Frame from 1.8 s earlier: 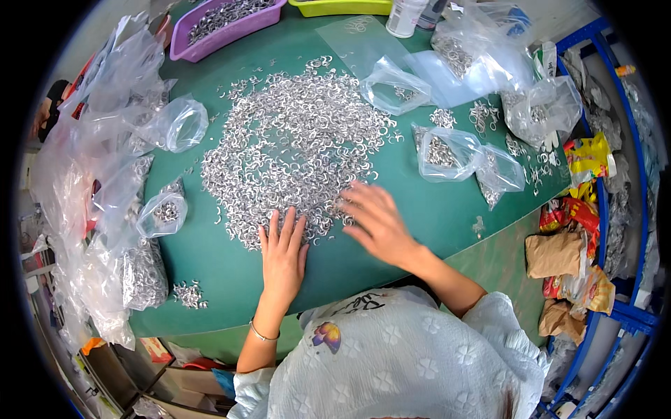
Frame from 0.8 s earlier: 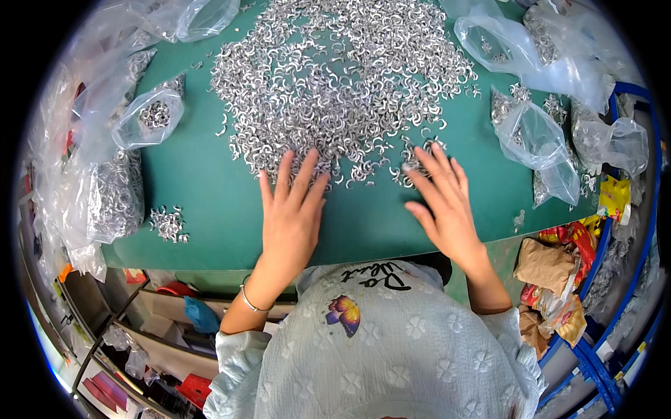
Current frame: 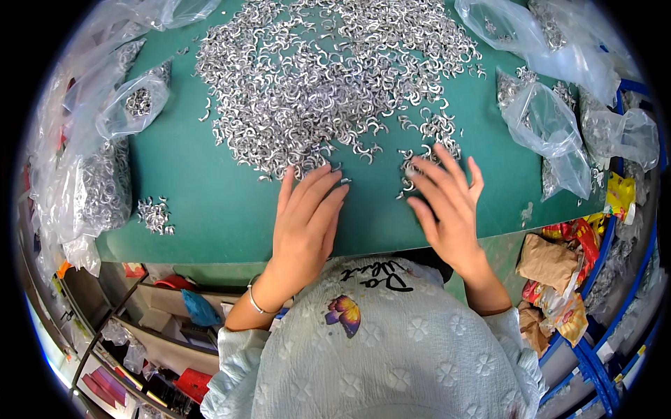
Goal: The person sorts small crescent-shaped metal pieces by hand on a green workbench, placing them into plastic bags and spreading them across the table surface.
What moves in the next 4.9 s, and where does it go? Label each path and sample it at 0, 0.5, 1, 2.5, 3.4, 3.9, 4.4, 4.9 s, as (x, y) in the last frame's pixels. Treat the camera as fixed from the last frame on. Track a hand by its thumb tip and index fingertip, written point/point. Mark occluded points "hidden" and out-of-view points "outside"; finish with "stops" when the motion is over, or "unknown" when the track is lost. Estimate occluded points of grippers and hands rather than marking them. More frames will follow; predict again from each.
left hand: (335, 208)/(348, 187) (345, 201)/(349, 176) (352, 208)/(356, 183) (337, 221)/(345, 203) (248, 209)/(250, 199) (241, 208)/(243, 198) (236, 207)/(236, 197) (230, 209)/(233, 198)
right hand: (407, 203)/(406, 174) (395, 160)/(398, 155) (401, 176)/(405, 169) (378, 199)/(374, 192) (475, 146)/(481, 140) (474, 153)/(478, 149) (467, 151)/(474, 140) (481, 156)/(496, 149)

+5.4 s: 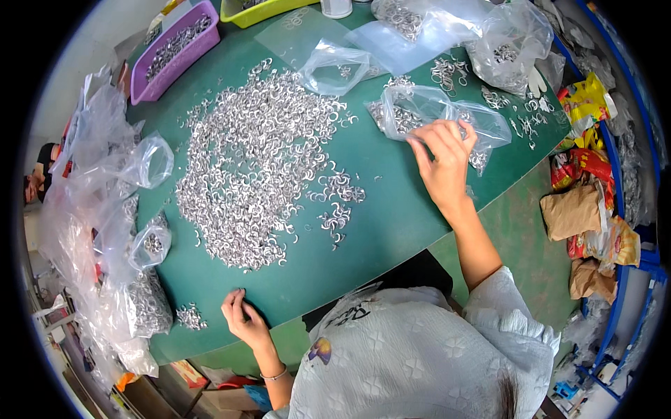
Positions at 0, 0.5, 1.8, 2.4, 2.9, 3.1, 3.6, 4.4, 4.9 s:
small clear plastic bag of metal pieces: (411, 112) (411, 117) (434, 141) (453, 118) (448, 124) stops
small clear plastic bag of metal pieces: (486, 132) (486, 132) (495, 140) (495, 141) (508, 142) stops
crescent-shaped metal piece: hidden hidden hidden hidden hidden hidden hidden (329, 272) (316, 273)
left hand: (241, 302)/(240, 292) (242, 304)/(241, 292) (403, 132)/(410, 132) (428, 108)/(436, 109) (315, 214)/(311, 194) (326, 262)/(316, 246) (303, 274)/(288, 260) (339, 280)/(322, 266) (317, 281)/(308, 273)
right hand: (411, 142)/(414, 138) (423, 146)/(424, 143) (519, 130)/(517, 113) (521, 131)/(525, 115) (382, 206)/(373, 185) (355, 224)/(342, 202) (357, 237)/(352, 232) (331, 247)/(318, 240) (331, 276)/(316, 262)

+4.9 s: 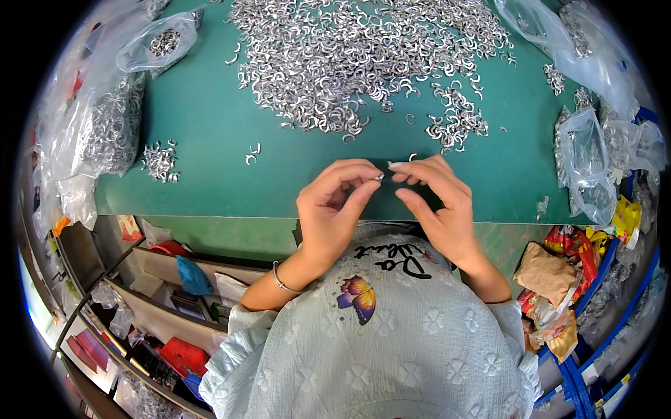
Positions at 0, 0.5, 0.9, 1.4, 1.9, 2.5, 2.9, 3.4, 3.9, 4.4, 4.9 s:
crescent-shaped metal piece: (380, 178) (394, 199) (395, 197) (388, 173) hidden hidden hidden hidden hidden hidden hidden
crescent-shaped metal piece: (412, 156) (412, 156) (412, 156) (412, 156) (412, 156) (408, 161) (399, 189) hidden hidden hidden hidden
left hand: (374, 188)/(371, 172) (389, 205)/(375, 173) (389, 208)/(376, 165) (380, 178)/(377, 147) outside (402, 173)/(406, 153) (397, 199)/(402, 182) (406, 185)/(415, 162) (417, 188)/(435, 167) (410, 185)/(431, 160) (409, 195)/(427, 170)
right hand: (397, 192)/(396, 166) (394, 205)/(397, 185) (398, 199)/(406, 182) (419, 178)/(426, 156) (444, 144)/(443, 135) (448, 159)/(454, 139) (429, 185)/(432, 148) (435, 191)/(436, 170) (497, 164)/(508, 146) (449, 170)/(453, 129) (459, 156)/(461, 120)

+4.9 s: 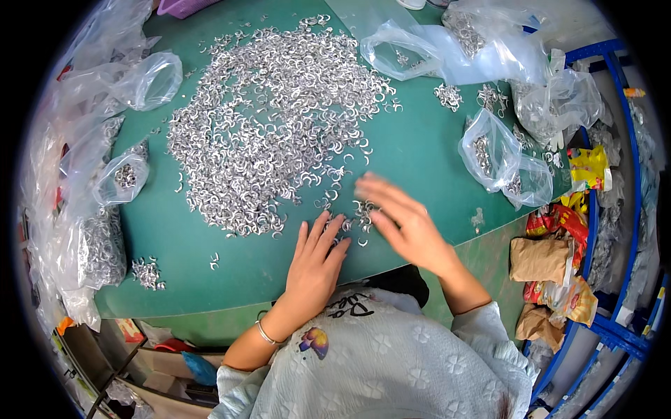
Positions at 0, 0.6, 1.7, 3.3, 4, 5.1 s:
nearly empty clear plastic bag: (401, 53) (401, 53) (444, 36) (386, 27) stops
left hand: (346, 259)/(353, 235) (336, 259)/(349, 244) (324, 254)/(333, 237) (340, 258)/(349, 244) (310, 265)/(315, 249) (301, 262)/(300, 245)
right hand: (371, 215)/(363, 184) (375, 150)/(377, 118) (449, 64)/(450, 57) (389, 154)/(373, 139) (363, 261)/(354, 228) (428, 149)/(430, 144)

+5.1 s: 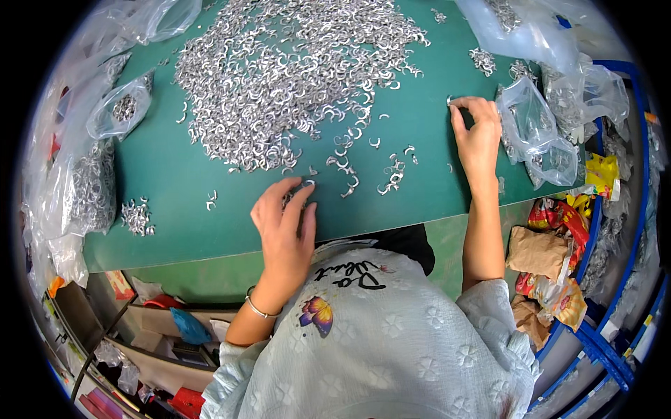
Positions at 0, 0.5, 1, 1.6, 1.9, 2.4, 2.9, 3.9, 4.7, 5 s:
left hand: (308, 209)/(311, 188) (311, 205)/(310, 183) (340, 204)/(341, 195) (344, 193)/(352, 177) (367, 211)/(382, 196) (350, 211)/(357, 193) (367, 219)/(375, 205) (334, 204)/(340, 189) (332, 203)/(336, 187) (326, 202)/(330, 186)
right hand: (455, 108)/(458, 103) (423, 144)/(428, 124) (364, 207)/(363, 186) (442, 114)/(445, 109) (438, 134)/(442, 118) (398, 181)/(396, 164) (387, 173)/(388, 164) (368, 173)/(364, 162) (463, 85)/(462, 76) (387, 175)/(381, 163)

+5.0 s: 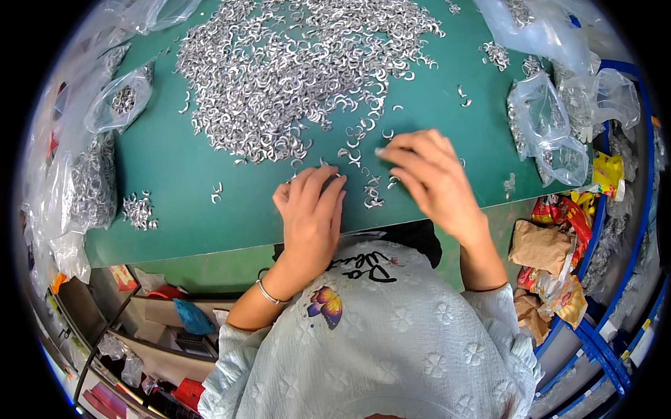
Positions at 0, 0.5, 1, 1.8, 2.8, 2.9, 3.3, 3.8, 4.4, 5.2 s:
left hand: (336, 194)/(341, 178) (340, 182)/(347, 162) (360, 200)/(378, 182) (373, 206)/(383, 191) (351, 207)/(362, 187) (350, 206)/(362, 186) (354, 192)/(361, 167) (349, 199)/(362, 180) (338, 195)/(346, 178) (337, 197)/(343, 181)
right hand: (401, 168)/(395, 155) (392, 157)/(398, 154) (403, 151)/(408, 140) (434, 131)/(438, 128) (395, 185)/(384, 151) (392, 180)/(383, 146) (386, 167)/(380, 129) (372, 135)/(373, 124) (351, 153)/(352, 148) (352, 153)/(349, 147)

